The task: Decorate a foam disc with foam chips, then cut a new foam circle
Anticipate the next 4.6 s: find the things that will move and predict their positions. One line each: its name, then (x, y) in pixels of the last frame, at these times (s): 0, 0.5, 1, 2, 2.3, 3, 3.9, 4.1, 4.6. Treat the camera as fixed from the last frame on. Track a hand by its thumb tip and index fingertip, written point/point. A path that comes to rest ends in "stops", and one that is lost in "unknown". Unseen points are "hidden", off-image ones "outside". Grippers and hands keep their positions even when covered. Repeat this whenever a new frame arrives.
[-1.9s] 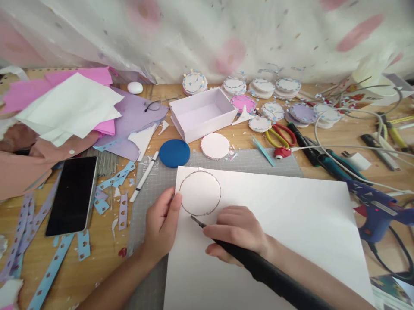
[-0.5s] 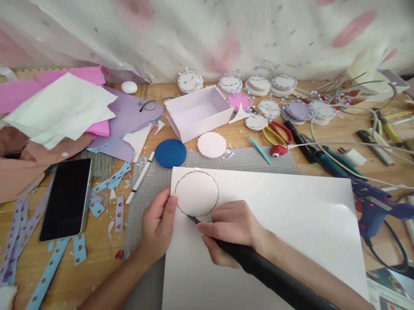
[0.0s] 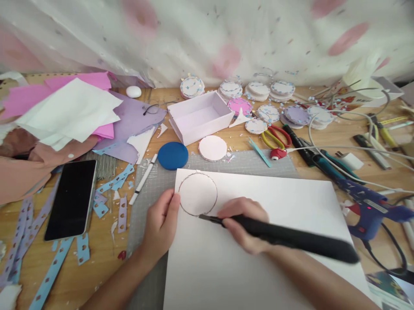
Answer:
black utility knife: (285, 237) (301, 209) (265, 258) (254, 272) (254, 273) (254, 274) (274, 247) (303, 217) (278, 203)
large white foam board: (265, 250) (265, 260) (267, 269) (264, 258) (262, 265) (262, 256) (262, 263) (268, 260) (261, 267)
white rough-edged foam circle: (198, 194) (198, 194) (198, 194) (198, 194) (198, 194) (198, 194) (198, 194) (198, 194) (187, 213)
left hand: (179, 194)/(178, 208) (177, 198)/(182, 200) (173, 198)/(169, 216) (171, 197)/(163, 219) (171, 197)/(164, 218) (169, 199)/(163, 222) (169, 198)/(162, 221) (170, 199)/(161, 220) (188, 220)/(193, 205)
right hand: (226, 216)/(222, 219) (264, 186)/(255, 192) (206, 234)/(206, 227) (200, 232)/(204, 245) unknown

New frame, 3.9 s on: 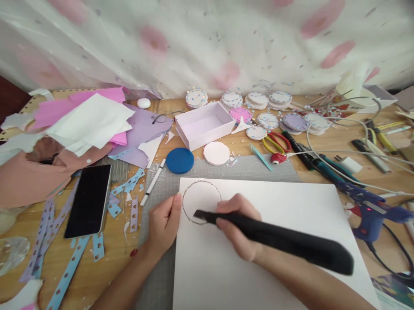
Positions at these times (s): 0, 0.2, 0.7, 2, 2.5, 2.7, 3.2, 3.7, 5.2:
black utility knife: (275, 238) (301, 212) (279, 202) hidden (271, 261) (279, 227) (247, 217) (248, 218) (251, 230)
white rough-edged foam circle: (201, 201) (201, 201) (196, 215) (198, 212) (197, 211) (198, 211) (199, 208) (201, 212) (200, 221)
left hand: (179, 199)/(172, 219) (180, 199)/(172, 218) (197, 217)/(200, 205) (197, 215)/(197, 202) (198, 219)/(197, 202) (197, 218)/(195, 198) (197, 213)/(193, 191) (189, 193)/(193, 189) (185, 195)/(192, 198)
right hand: (219, 215)/(221, 215) (248, 175)/(252, 169) (240, 178)/(240, 172) unknown

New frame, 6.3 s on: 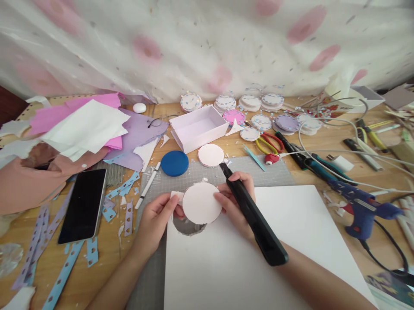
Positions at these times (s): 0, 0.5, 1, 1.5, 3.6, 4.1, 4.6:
black utility knife: (254, 215) (273, 202) (303, 226) (297, 247) (288, 239) stops
large white foam board: (256, 255) (257, 257) (262, 259) (261, 268) (275, 276) stops
white rough-edged foam circle: (202, 203) (226, 176) (246, 199) (243, 213) (188, 240) (225, 300) (179, 288)
left hand: (178, 197)/(181, 210) (175, 194)/(174, 213) (168, 188)/(162, 181) (198, 223)/(200, 194) (192, 252)/(203, 204) (224, 303)/(257, 246) (181, 290)/(207, 241)
right hand: (219, 192)/(234, 182) (243, 175)/(260, 170) (264, 195)/(277, 185) (260, 211)/(271, 200) unknown

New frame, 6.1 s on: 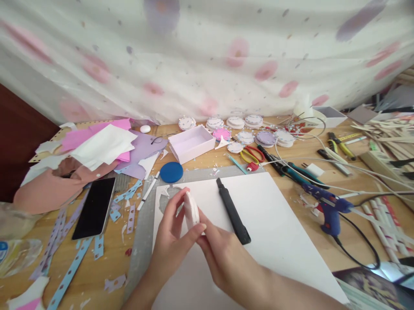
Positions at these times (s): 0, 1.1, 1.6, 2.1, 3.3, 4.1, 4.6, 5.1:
white rough-edged foam circle: (190, 213) (177, 220) (189, 234) (186, 233) (206, 221) (206, 231) (183, 239) (193, 236)
pinkish-white foam disc: (194, 212) (177, 224) (191, 234) (190, 235) (207, 224) (207, 231) (210, 223) (198, 229)
left hand: (200, 218)/(186, 190) (165, 203)/(189, 193) (175, 218)/(201, 206) (198, 236)/(197, 202) (190, 225)/(193, 213) (189, 230)/(194, 220) (168, 236)/(195, 206) (170, 234)/(194, 203)

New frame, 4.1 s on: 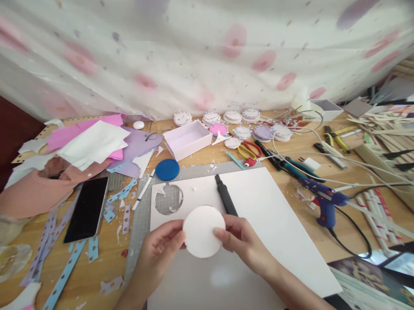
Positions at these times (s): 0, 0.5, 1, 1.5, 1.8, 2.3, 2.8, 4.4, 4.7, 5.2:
white rough-edged foam circle: (203, 231) (179, 240) (190, 237) (192, 231) (190, 236) (193, 250) (191, 243) (163, 257) (169, 238) (191, 199)
pinkish-white foam disc: (204, 232) (207, 224) (196, 231) (202, 247) (205, 240) (208, 252) (206, 241) (211, 196) stops
blue hot glue gun: (326, 200) (326, 200) (326, 200) (326, 200) (326, 200) (326, 200) (326, 200) (327, 199) (354, 199) (234, 193)
left hand: (185, 230)/(191, 219) (163, 239)/(191, 205) (165, 236)/(191, 202) (176, 250)/(195, 203) (180, 267)/(195, 209) outside/(196, 220) (202, 294)/(192, 209) (155, 295)/(163, 220) (169, 269)/(166, 207) (188, 218)/(190, 180)
right hand: (214, 229)/(212, 239) (220, 226)/(212, 238) (225, 247)/(198, 221) (213, 238)/(213, 242) (207, 231)/(213, 226) (211, 241)/(198, 221) (211, 230)/(198, 232) (310, 201)/(324, 207) (310, 199)/(329, 213) (228, 197)/(232, 199)

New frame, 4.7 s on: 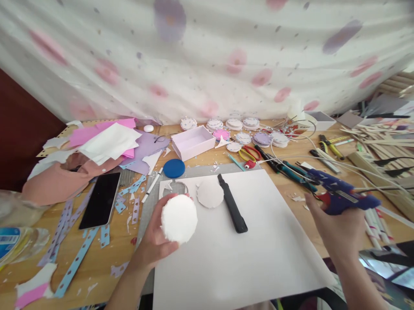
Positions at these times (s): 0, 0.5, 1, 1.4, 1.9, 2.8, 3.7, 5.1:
white rough-edged foam circle: (179, 219) (197, 190) (199, 188) (200, 192) (201, 192) (201, 194) (200, 191) (201, 196)
blue hot glue gun: (341, 193) (235, 182) (227, 179) (227, 181) (226, 184) (228, 183) (228, 186) (231, 182)
left hand: (180, 241)/(175, 195) (195, 204)/(197, 174) (197, 207)/(199, 175) (198, 215)/(198, 178) (201, 220)/(199, 180) (200, 221)/(199, 180) (198, 214)/(197, 180) (197, 219)/(204, 181)
right hand: (305, 196)/(322, 208) (230, 192)/(234, 193) (227, 196)/(231, 189) (227, 196)/(231, 191) (228, 199)/(230, 193) (231, 195)/(231, 193) (233, 198)/(231, 196) (233, 194)/(233, 189)

